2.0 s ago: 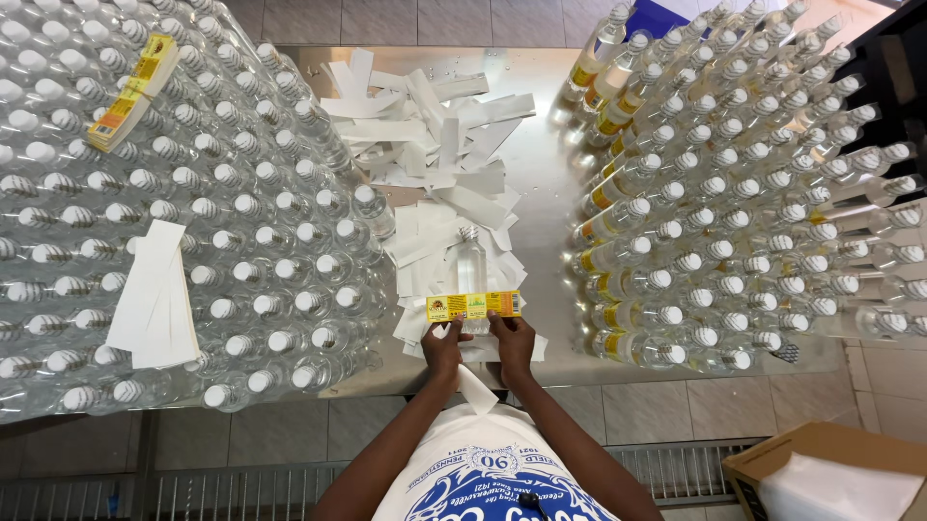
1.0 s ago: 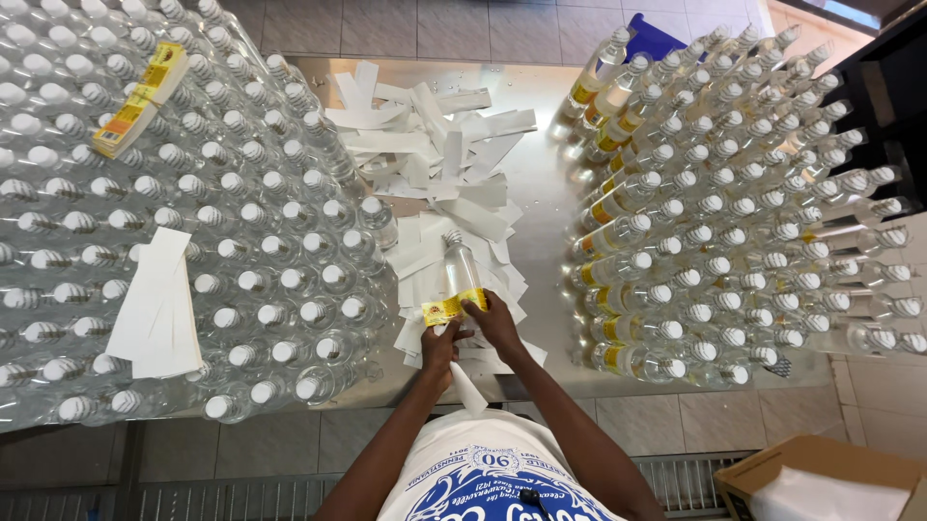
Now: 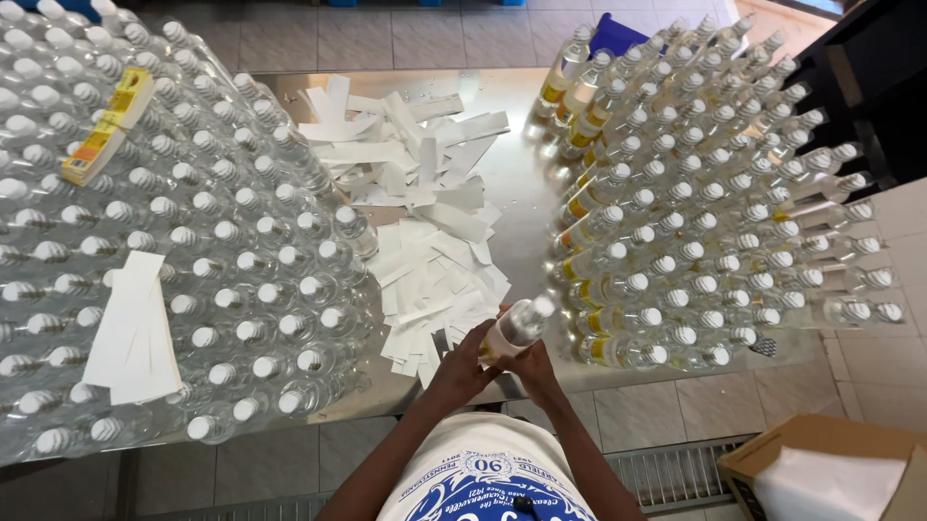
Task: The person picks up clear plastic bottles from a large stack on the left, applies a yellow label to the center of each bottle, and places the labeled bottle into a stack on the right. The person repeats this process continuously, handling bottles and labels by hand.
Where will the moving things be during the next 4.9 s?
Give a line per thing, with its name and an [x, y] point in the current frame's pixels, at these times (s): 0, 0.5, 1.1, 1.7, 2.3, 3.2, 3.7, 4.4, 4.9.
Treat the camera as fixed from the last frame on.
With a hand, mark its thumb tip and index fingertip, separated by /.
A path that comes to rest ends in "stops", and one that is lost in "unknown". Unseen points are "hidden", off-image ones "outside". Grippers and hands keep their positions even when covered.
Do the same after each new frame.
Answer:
clear plastic bottle: [516, 329] [575, 312] [581, 302] stops
clear plastic bottle: [340, 323] [340, 323] [340, 323] [345, 326] [445, 262] [463, 274] stops
yellow bottle label: [497, 344] [558, 312] stops
yellow bottle label: hidden hidden hidden [153, 319] [150, 313] [329, 271] [477, 311] [496, 334] [466, 336]
left hand: [505, 364]/[495, 319] [434, 274]/[441, 271] [295, 322]/[271, 299] [119, 350]/[82, 346] [117, 336]/[86, 340] [315, 303]/[297, 284] [462, 306]/[453, 289] [479, 315]/[469, 297] [466, 307]/[463, 290]
right hand: [486, 355]/[498, 313] [551, 318]/[588, 310] [548, 327]/[565, 324] [347, 347]/[346, 302] [432, 284]/[464, 267] [404, 327]/[390, 316] [464, 327]/[474, 291] [517, 297]/[508, 303] [509, 300]/[509, 289]

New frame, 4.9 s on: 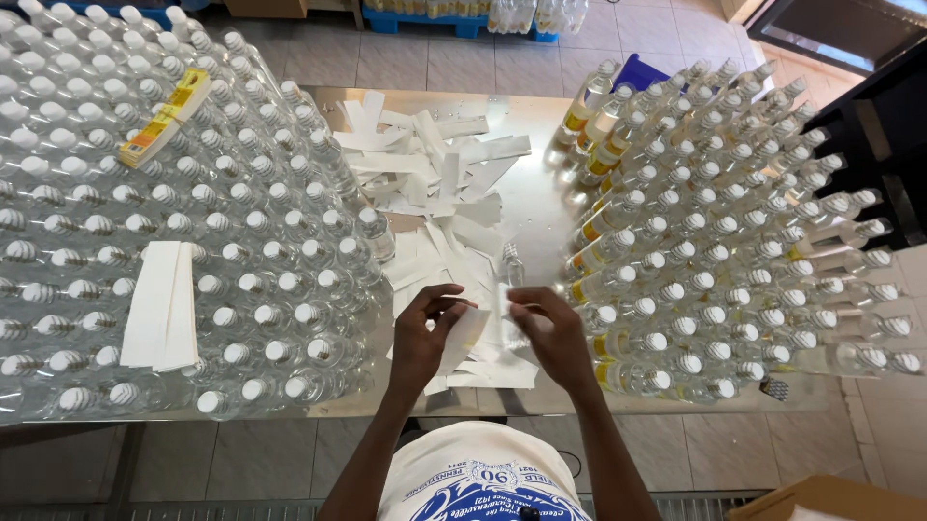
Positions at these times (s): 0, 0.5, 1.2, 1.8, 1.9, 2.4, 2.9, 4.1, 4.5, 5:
clear plastic bottle: [513, 282] [524, 282] [445, 278] stops
yellow bottle label: [463, 336] [396, 366] [421, 376] [434, 353] [439, 354] [475, 321] [490, 357] [515, 265] [438, 311] [458, 311]
white backing paper strip: hidden hidden hidden hidden hidden [465, 328] [462, 328] [406, 318] [390, 337] [390, 337]
left hand: [466, 307]/[464, 290] [388, 332]/[385, 318] [418, 345]/[418, 332] [436, 313]/[435, 306] [440, 312]/[437, 303] [475, 327]/[470, 302] [449, 319]/[457, 320] [374, 338]/[388, 346] [442, 315]/[449, 318] [454, 315]/[443, 316]
right hand: [508, 304]/[509, 296] [512, 288]/[540, 268] [426, 287]/[461, 266] [457, 323]/[452, 324] [461, 321]/[458, 324] [475, 320]/[468, 324] [482, 319]/[475, 318] [524, 294]/[517, 285] [485, 344]/[476, 338] [472, 331]/[471, 323]

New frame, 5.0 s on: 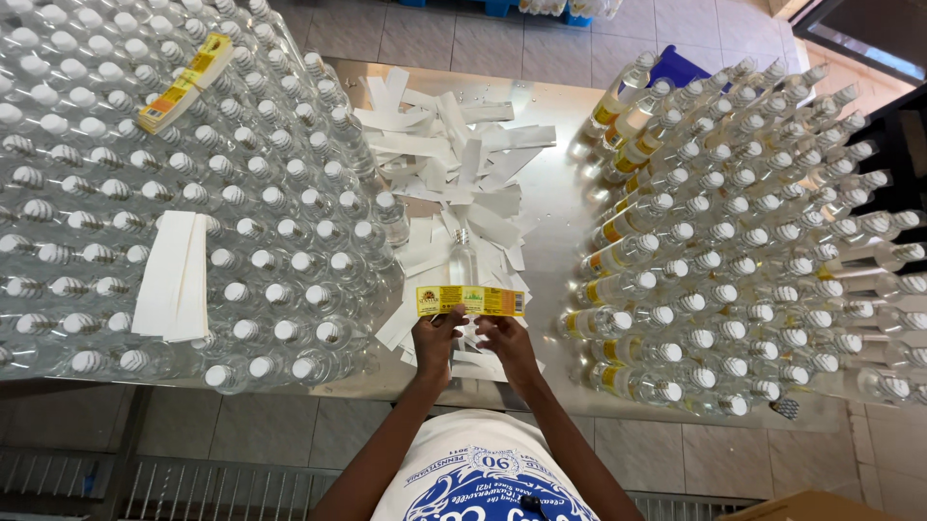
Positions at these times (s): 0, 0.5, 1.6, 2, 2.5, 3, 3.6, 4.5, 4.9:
clear plastic bottle: [463, 274] [463, 274] [463, 274] [461, 256] [509, 264] [560, 320] [578, 380] [601, 348] [601, 348]
yellow bottle label: [469, 301] [464, 306] [462, 303] [456, 293] [463, 291] [527, 326] [562, 364] [575, 347] [575, 347]
left hand: [465, 304]/[453, 304] [460, 309]/[449, 317] [460, 305]/[451, 313] [451, 296]/[446, 293] [468, 304]/[466, 278] [510, 327]/[473, 287] [527, 387]/[541, 347] [194, 305]/[193, 296] [179, 290]/[143, 284]
right hand: [481, 323]/[481, 314] [475, 306]/[483, 311] [469, 309]/[500, 303] [469, 306]/[529, 274] [461, 312]/[495, 276] [514, 347]/[553, 319] [547, 378]/[585, 368] [473, 315]/[472, 305] [408, 284]/[398, 275]

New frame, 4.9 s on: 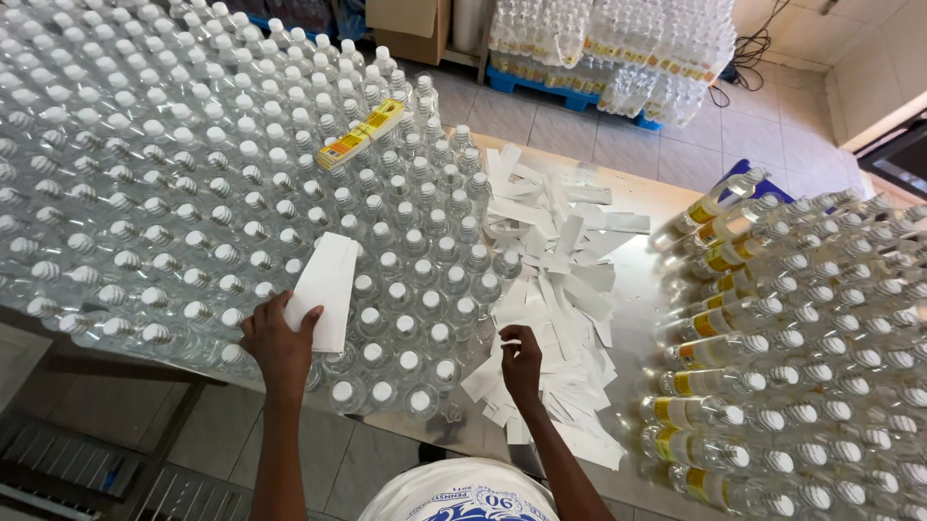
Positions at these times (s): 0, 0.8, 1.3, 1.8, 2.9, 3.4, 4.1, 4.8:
clear plastic bottle: [505, 268] [562, 265] [568, 329] [606, 349] stops
yellow bottle label: [322, 285] [410, 299] [555, 350] [591, 369] [603, 405] [602, 366] [624, 416] [647, 383]
left hand: [320, 307]/[290, 296] [402, 347]/[391, 322] [521, 368]/[517, 343] [574, 364]/[569, 352] [579, 361]/[574, 350] [563, 373]/[553, 348] [625, 388]/[630, 376] [547, 394]/[542, 388]
right hand: [507, 342]/[502, 332] [531, 284]/[555, 264] [555, 358]/[561, 348] [587, 373]/[595, 351] [594, 394]/[614, 360] [650, 391]/[650, 383] [629, 389]/[616, 385] [686, 366]/[680, 356]

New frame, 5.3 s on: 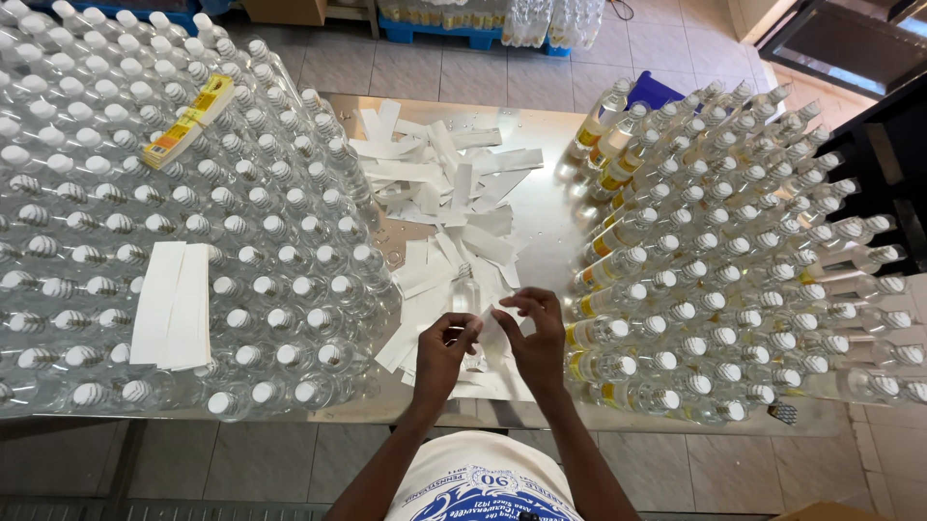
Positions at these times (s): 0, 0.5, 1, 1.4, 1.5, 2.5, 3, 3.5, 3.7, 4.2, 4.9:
yellow bottle label: [492, 342] [481, 357] [393, 333] [280, 349] [319, 346] [492, 307] [474, 328] [475, 327] [474, 338] stops
white backing paper strip: hidden [491, 332] [467, 316] [404, 326] [403, 347] stops
left hand: [480, 323]/[478, 323] [479, 333]/[481, 326] [355, 347]/[351, 337] [273, 365]/[265, 356] [326, 347]/[314, 334] [458, 326]/[417, 323] [466, 334]/[463, 326] [458, 334]/[453, 335] [462, 346]/[451, 346] stops
right hand: [493, 311]/[503, 301] [501, 314]/[491, 316] [498, 301]/[493, 310] [449, 290]/[448, 294] [431, 305]/[437, 286] [496, 313]/[492, 319] [490, 332]/[483, 317] [489, 338]/[477, 341] [478, 337]/[486, 343] stops

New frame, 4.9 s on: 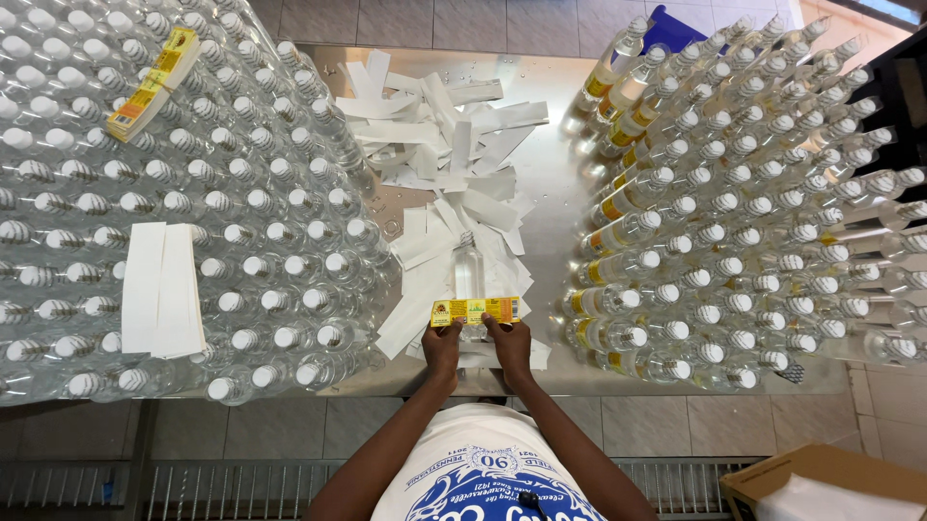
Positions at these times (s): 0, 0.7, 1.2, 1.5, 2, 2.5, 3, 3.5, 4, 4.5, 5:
clear plastic bottle: [468, 278] [474, 247] [511, 260] [534, 286] [518, 326] [518, 310] [600, 240] [597, 247] stops
clear plastic bottle: [365, 242] [365, 242] [365, 242] [365, 242] [365, 242] [365, 242] [365, 242] [365, 242] [369, 243] [439, 219] [469, 251]
yellow bottle label: [477, 311] [472, 292] [469, 299] [483, 299] [495, 339] [500, 323] [564, 253] [575, 257] stops
label with white backing: hidden hidden hidden hidden hidden hidden hidden [159, 287] [159, 287] [138, 286] [118, 277]
left hand: [465, 316]/[454, 317] [465, 296]/[452, 285] [483, 307]/[469, 297] [461, 297]/[437, 276] [510, 360]/[491, 310] [520, 327]/[509, 288] [399, 355]/[392, 325] [187, 348]/[178, 333] [166, 312]/[130, 307] [157, 313]/[117, 305] [154, 300]/[90, 298]
right hand: [478, 310]/[488, 318] [493, 297]/[545, 276] [469, 304]/[506, 267] [474, 315]/[509, 276] [475, 356]/[508, 285] [502, 330]/[520, 289] [576, 244]/[637, 221] [549, 264]/[549, 240] [377, 266]/[374, 215] [419, 246]/[445, 224] [456, 269]/[491, 252]

